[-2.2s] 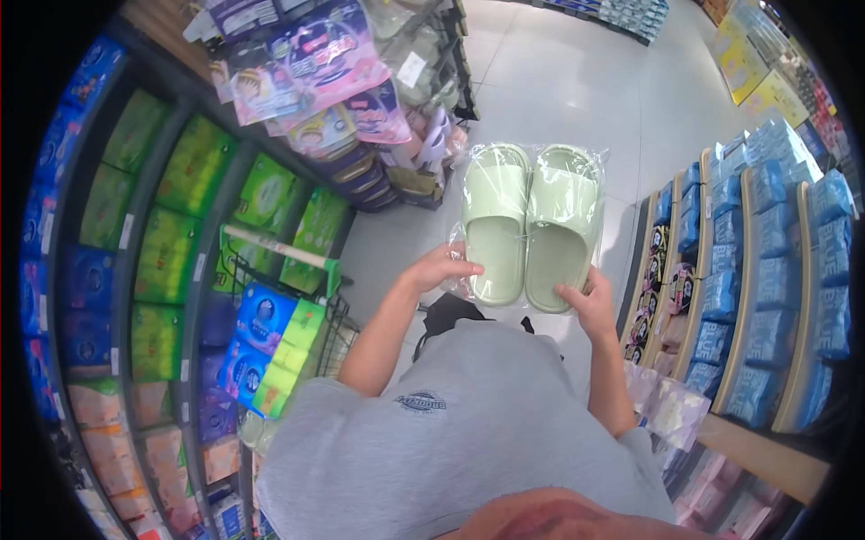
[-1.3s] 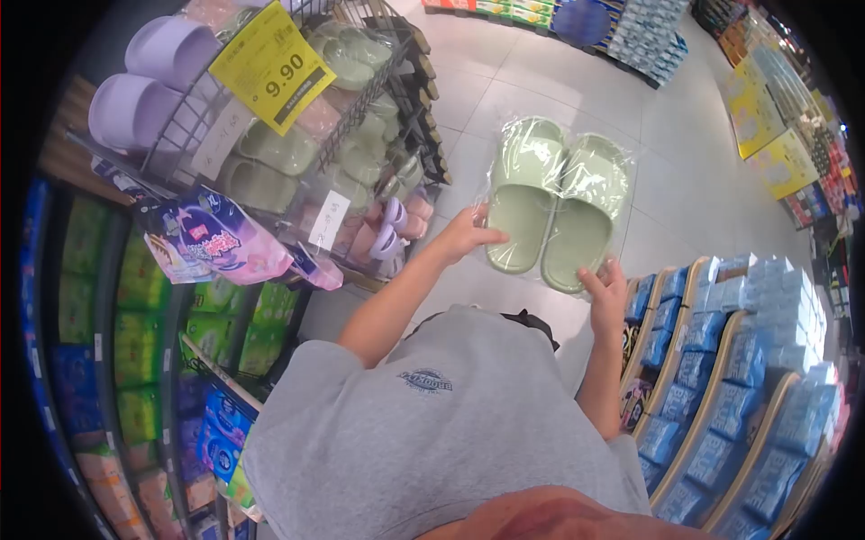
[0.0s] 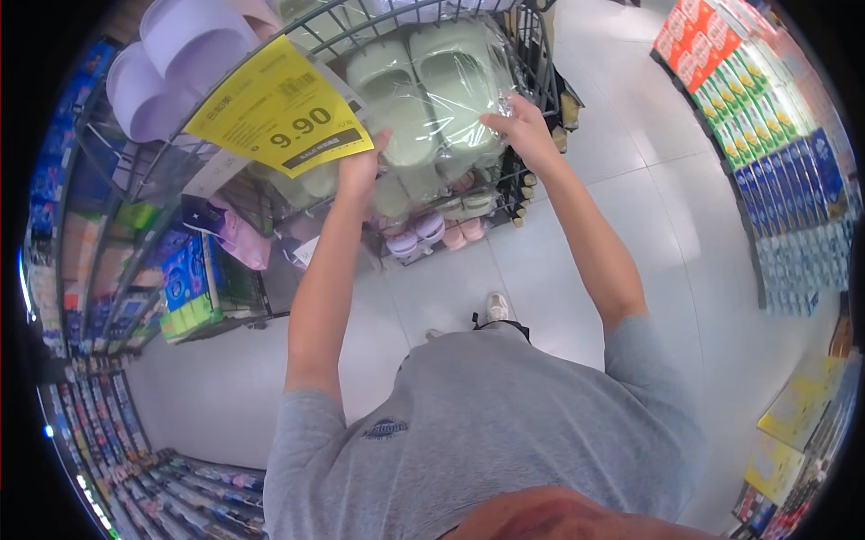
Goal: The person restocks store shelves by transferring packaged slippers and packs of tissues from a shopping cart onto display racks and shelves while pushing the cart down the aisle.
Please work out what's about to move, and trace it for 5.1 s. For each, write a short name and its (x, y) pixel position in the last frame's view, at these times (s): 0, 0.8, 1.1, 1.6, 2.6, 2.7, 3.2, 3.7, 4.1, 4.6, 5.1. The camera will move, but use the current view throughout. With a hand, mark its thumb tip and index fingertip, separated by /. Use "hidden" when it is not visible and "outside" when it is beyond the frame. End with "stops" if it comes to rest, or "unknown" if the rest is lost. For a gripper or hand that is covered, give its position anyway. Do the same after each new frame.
pale green slippers in plastic bag: (430, 101) (375, 112) (382, 123) (377, 140) hidden hidden hidden hidden hidden hidden hidden
left hand: (388, 131)/(374, 118) (343, 160)/(333, 158) (346, 171)/(321, 159) (373, 338)/(362, 329) (309, 448)/(311, 443) (330, 460)/(334, 458) (284, 474)/(286, 472) (269, 462)/(272, 462) (222, 446)/(224, 448) (175, 383)/(177, 382) (155, 339)/(158, 339)
right hand: (485, 118)/(481, 100) (414, 118)/(425, 96) (412, 134)/(428, 105) (459, 237)/(454, 218) (317, 376)/(324, 372) (347, 368)/(350, 364) (247, 370)/(252, 366) (235, 371)/(239, 367) (203, 359)/(207, 359) (156, 335)/(167, 336) (170, 314)/(176, 317)

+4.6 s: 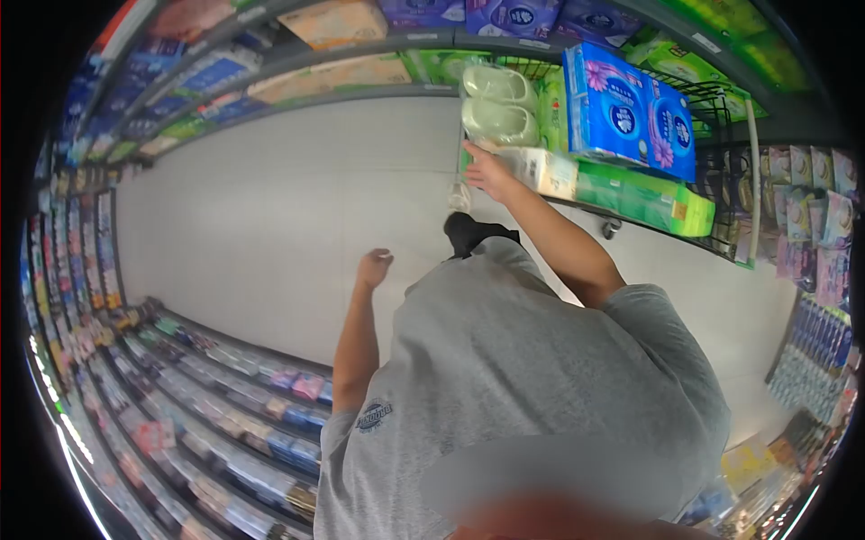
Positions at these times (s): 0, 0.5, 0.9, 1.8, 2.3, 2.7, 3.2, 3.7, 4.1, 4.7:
pale green slippers in plastic bag: (497, 104) (500, 101) (502, 93) (485, 116) (504, 302) (597, 414) (649, 410) (740, 413) (745, 395) (811, 363)
left hand: (388, 258)/(385, 254) (369, 141)/(371, 142) (478, 57)/(482, 52) (438, 109)/(454, 116) (467, 268)/(484, 270) (588, 385)/(590, 386) (654, 396)/(650, 393) (738, 403)/(733, 401) (747, 386)/(741, 385) (812, 361)/(811, 357)
right hand: (467, 145)/(470, 157) (483, 117)/(481, 128) (489, 118)/(489, 126) (453, 162)/(476, 158) (450, 337)/(472, 334) (562, 436)/(571, 431) (629, 432)/(630, 424) (728, 437)/(728, 431) (741, 414)/(738, 408) (803, 384)/(803, 379)

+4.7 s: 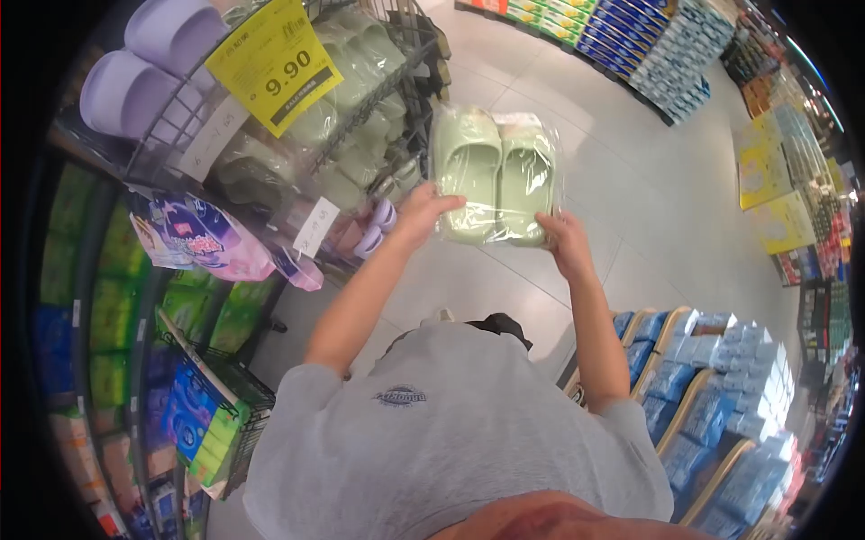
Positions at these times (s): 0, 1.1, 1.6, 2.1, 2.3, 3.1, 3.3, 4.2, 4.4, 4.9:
pale green slippers in plastic bag: (496, 178) (385, 49) (378, 46) (372, 48) (364, 52) (364, 43) stops
left hand: (464, 201)/(466, 190) (400, 48)/(377, 51) (372, 38)/(358, 42) (362, 43)/(350, 51) (350, 55)/(336, 63) (369, 56)/(337, 53) (372, 54)/(342, 47) (417, 159)/(403, 142) (462, 344)/(457, 346) (480, 471)/(484, 468)
right hand: (543, 214)/(536, 208) (429, 33)/(418, 33) (417, 34)/(410, 34) (415, 33)/(408, 35) (403, 32)/(400, 35) (412, 30)/(410, 17) (415, 28)/(411, 15) (459, 116)/(455, 99) (536, 222)/(532, 216) (420, 293)/(425, 291)

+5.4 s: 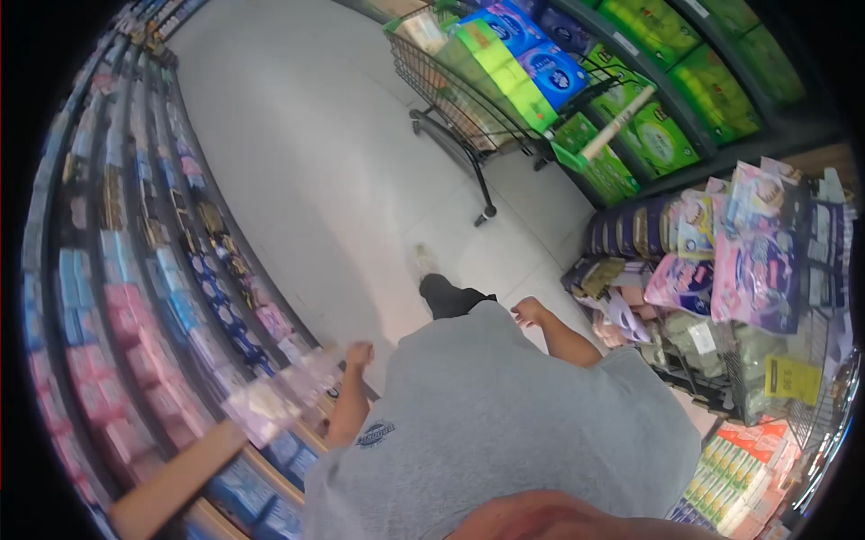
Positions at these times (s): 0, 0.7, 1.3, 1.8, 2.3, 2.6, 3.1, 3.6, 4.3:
wire shopping cart with green trim: (507, 94) (507, 94) (507, 94) (495, 76) (493, 73) (488, 69) (486, 72) (484, 68) (489, 66)
left hand: (376, 341)/(378, 342) (314, 182)/(317, 186) (354, 83)/(358, 78) (397, 46)/(411, 34) (397, 42)/(412, 35) (397, 41)/(411, 35) (402, 48)/(414, 39) (404, 53)/(414, 40) (412, 60)/(416, 45)
right hand: (516, 311)/(516, 313) (451, 162)/(451, 168) (520, 196)/(517, 202) (604, 128)/(596, 153) (600, 124)/(593, 151) (596, 119)/(589, 149) (597, 132)/(581, 156) (596, 123)/(588, 151) (591, 128)/(586, 149)

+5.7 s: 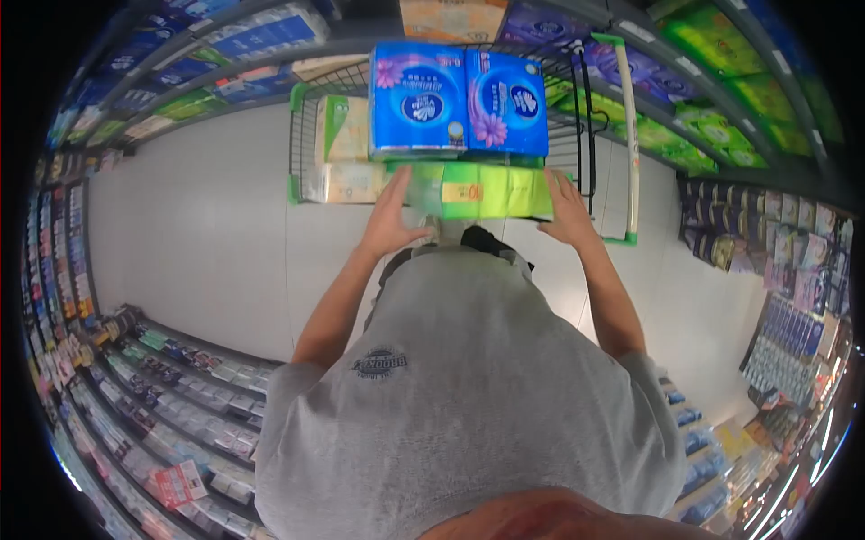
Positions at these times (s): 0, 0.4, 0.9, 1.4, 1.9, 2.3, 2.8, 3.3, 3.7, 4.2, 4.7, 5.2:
large green tissue multipack: (476, 190) (470, 183) (470, 159) (471, 112) (518, 34) (679, 226) (755, 289) (779, 302) (807, 188) (747, 37) (706, 94) (704, 80)
left hand: (426, 227)/(407, 167) (439, 207)/(428, 149) (433, 182)/(418, 128) (365, 85)/(360, 44) (357, 114)/outside (532, 108)/(599, 110) (683, 191)/(704, 167) (732, 226)/(733, 208) (786, 143)/(793, 122) unknown
right hand: (545, 222)/(553, 168) (517, 207)/(528, 155) (524, 191)/(528, 133) (543, 121)/(541, 54) unknown

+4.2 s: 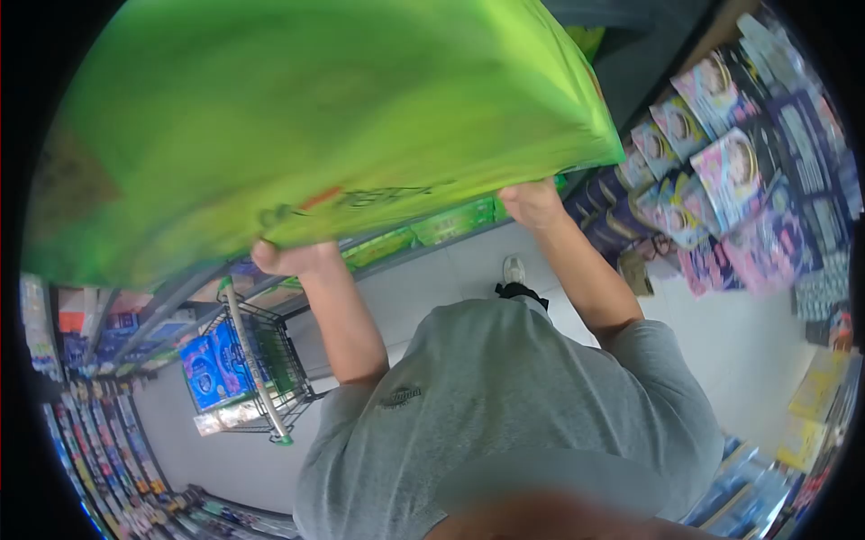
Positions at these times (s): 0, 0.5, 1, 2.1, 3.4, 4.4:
wire shopping cart with green trim: (246, 371) (246, 371) (246, 371) (246, 371) (246, 371) (175, 388)
large green tissue multipack: (324, 135) (426, 195) (440, 163) (413, 127) (390, 107) (390, 107)
left hand: (254, 254)/(250, 190) (318, 258)/(327, 243) (357, 201)/(348, 188) (348, 167)/(342, 159) (266, 172)/(256, 161) (205, 386)/(194, 387)
right hand: (494, 208)/(484, 140) (525, 139)/(513, 99) (528, 123)/(524, 93) (470, 89)/(466, 73) (339, 103)/(332, 91) (309, 292)/(316, 288)

